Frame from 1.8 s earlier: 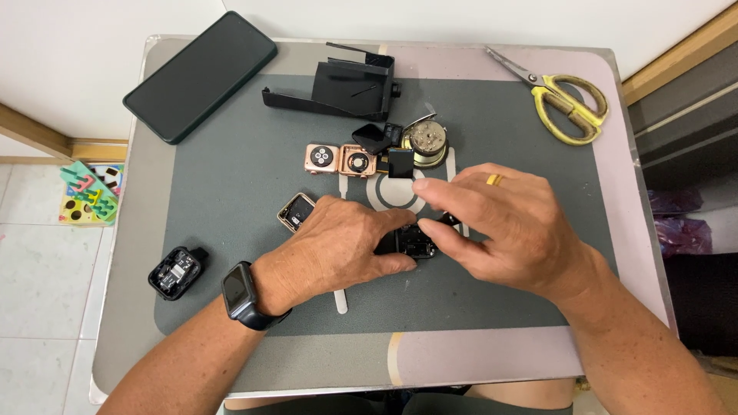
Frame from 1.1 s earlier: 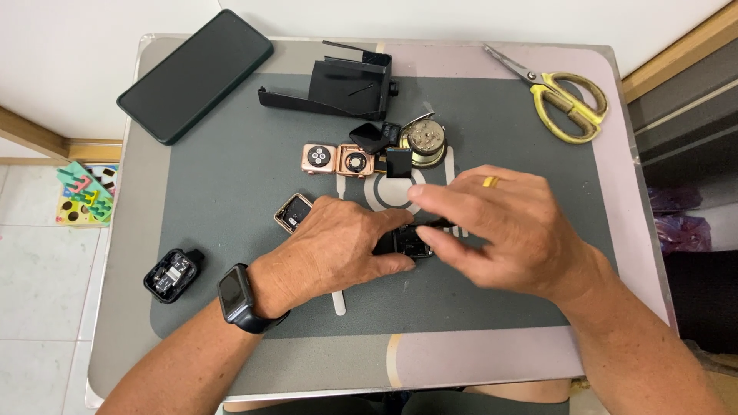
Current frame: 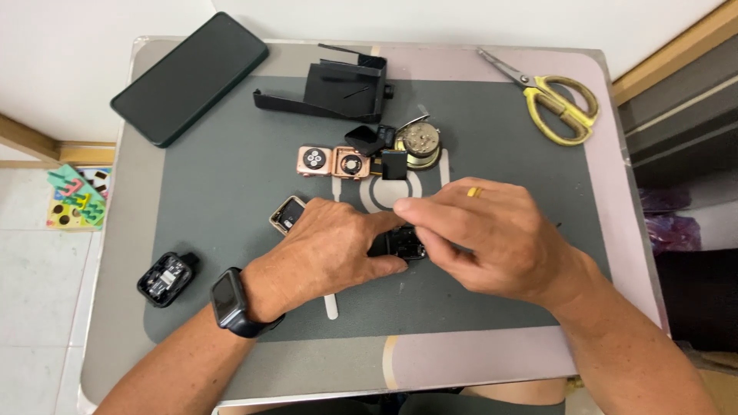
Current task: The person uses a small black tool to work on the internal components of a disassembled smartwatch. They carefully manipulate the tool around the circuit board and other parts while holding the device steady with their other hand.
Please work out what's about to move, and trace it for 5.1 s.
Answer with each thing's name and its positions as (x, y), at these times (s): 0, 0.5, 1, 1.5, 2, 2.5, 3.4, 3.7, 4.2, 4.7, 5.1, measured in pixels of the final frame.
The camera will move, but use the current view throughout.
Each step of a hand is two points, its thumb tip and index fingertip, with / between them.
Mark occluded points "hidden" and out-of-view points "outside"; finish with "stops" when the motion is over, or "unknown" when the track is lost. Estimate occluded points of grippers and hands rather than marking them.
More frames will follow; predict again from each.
small black tool: (454, 246) (458, 237) (460, 251) (440, 225) (457, 249) (441, 227) (441, 228) (441, 227) (447, 236) (454, 244) (460, 251)

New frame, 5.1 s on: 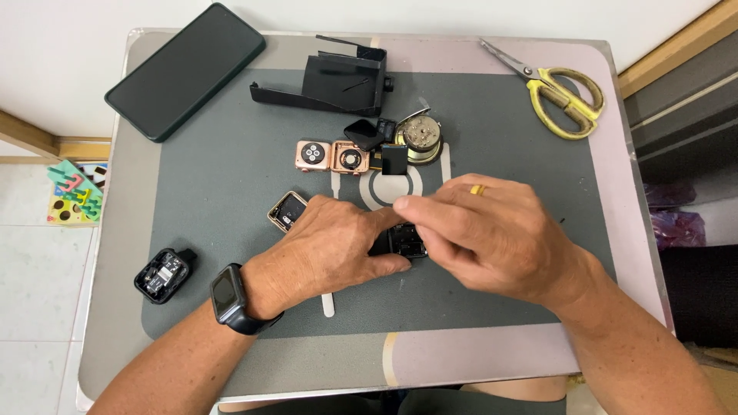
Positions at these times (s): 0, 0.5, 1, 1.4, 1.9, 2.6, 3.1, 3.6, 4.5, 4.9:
small black tool: (461, 248) (462, 249) (462, 249) (464, 249) (459, 232) (462, 239) (463, 242) (459, 236) (450, 228) (465, 246)
right hand: (424, 207)/(406, 202) (423, 203)/(412, 193) (432, 212)/(407, 205) (433, 211)/(407, 202) (429, 202)/(417, 190) (421, 207)/(412, 195) (429, 200)/(414, 196) (426, 200)/(415, 193) (418, 211)/(415, 193) (428, 206)/(409, 199)

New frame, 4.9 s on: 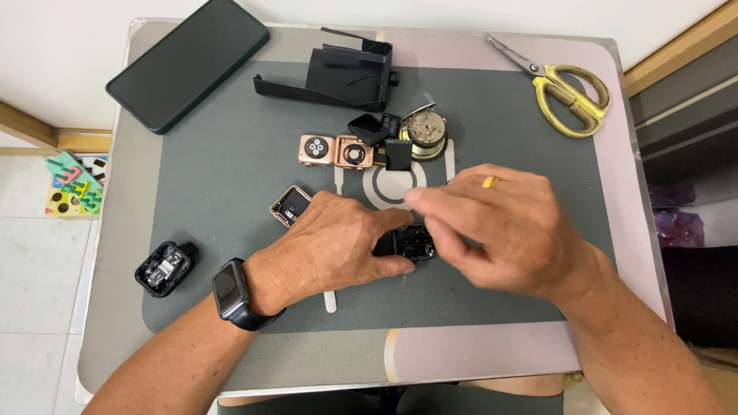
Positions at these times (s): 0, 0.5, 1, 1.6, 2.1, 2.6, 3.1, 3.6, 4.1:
small black tool: (470, 242) (470, 244) (456, 225) (463, 238) (468, 249) (469, 237) (452, 218) (468, 245) hidden

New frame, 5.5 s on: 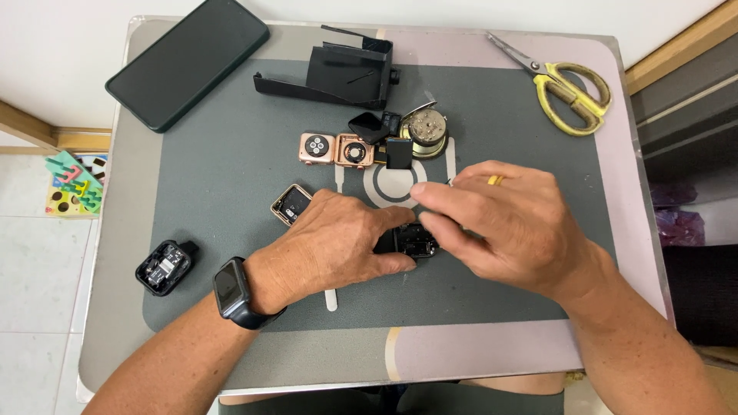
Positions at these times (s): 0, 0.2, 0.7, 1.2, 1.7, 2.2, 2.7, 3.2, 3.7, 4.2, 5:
small black tool: (455, 224) (467, 246) (474, 243) hidden hidden hidden hidden hidden hidden hidden hidden
opened black smartwatch with attached screen: (413, 240) (410, 240) (413, 241) (406, 236) (413, 237) (411, 237) (410, 237) (395, 224) (397, 223) (395, 215) (397, 215)
left hand: (410, 262)/(410, 223) (409, 263)/(415, 216) (410, 265)/(414, 219) (414, 253)/(385, 233) (413, 256)/(403, 224) (411, 256)/(408, 216) (408, 257)/(406, 219) (395, 242)/(390, 205) (395, 242)/(387, 201) (393, 234)/(384, 194) (392, 232)/(391, 190)
right hand: (428, 203)/(424, 191) (428, 210)/(415, 206) (447, 201)/(419, 198) (429, 190)/(394, 189) (436, 194)/(414, 191) (430, 203)/(410, 185) (430, 182)/(428, 199) (412, 186)/(450, 204) (428, 177)/(429, 189) (412, 158)/(416, 170) (426, 179)/(388, 171)

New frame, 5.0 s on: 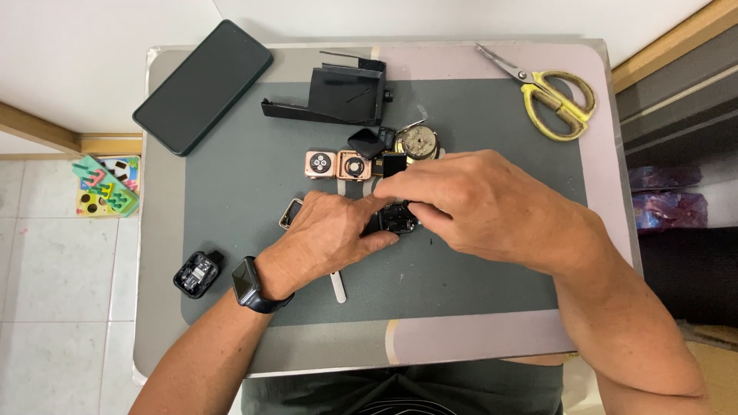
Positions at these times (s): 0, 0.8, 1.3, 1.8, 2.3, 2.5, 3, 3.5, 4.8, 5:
left hand: (390, 235)/(388, 197) (391, 238)/(390, 199) (391, 240)/(388, 200) (392, 239)/(387, 200) (392, 239)/(387, 203) (393, 238)/(371, 219) (391, 239)/(382, 205) (389, 238)/(373, 212) (390, 240)/(380, 209) (388, 239)/(382, 209)
right hand: (413, 198)/(380, 193) (396, 196)/(431, 208) (401, 193)/(378, 187) (400, 206)/(364, 191) (393, 202)/(378, 185) (398, 203)/(364, 203) (398, 181)/(400, 195) (403, 189)/(373, 195) (399, 189)/(425, 203) (405, 190)/(380, 194)

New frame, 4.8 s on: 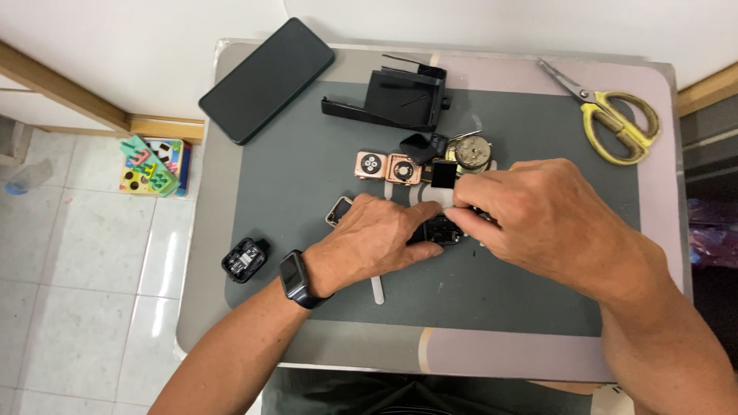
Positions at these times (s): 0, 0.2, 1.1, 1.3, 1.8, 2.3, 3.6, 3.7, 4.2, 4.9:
left hand: (435, 248)/(427, 216) (433, 247)/(429, 216) (436, 249)/(424, 216) (434, 249)/(416, 220) (433, 249)/(427, 213) (432, 248)/(409, 227) (434, 246)/(438, 206) (435, 246)/(430, 213) (434, 246)/(430, 213) (433, 247)/(434, 205)
right hand: (458, 199)/(486, 216) (466, 200)/(441, 202) (449, 197)/(433, 190) (449, 199)/(434, 199) (450, 192)/(452, 201) (459, 205)/(433, 202) (473, 205)/(466, 213) (472, 209)/(469, 219) (454, 207)/(488, 223) (453, 211)/(485, 223)

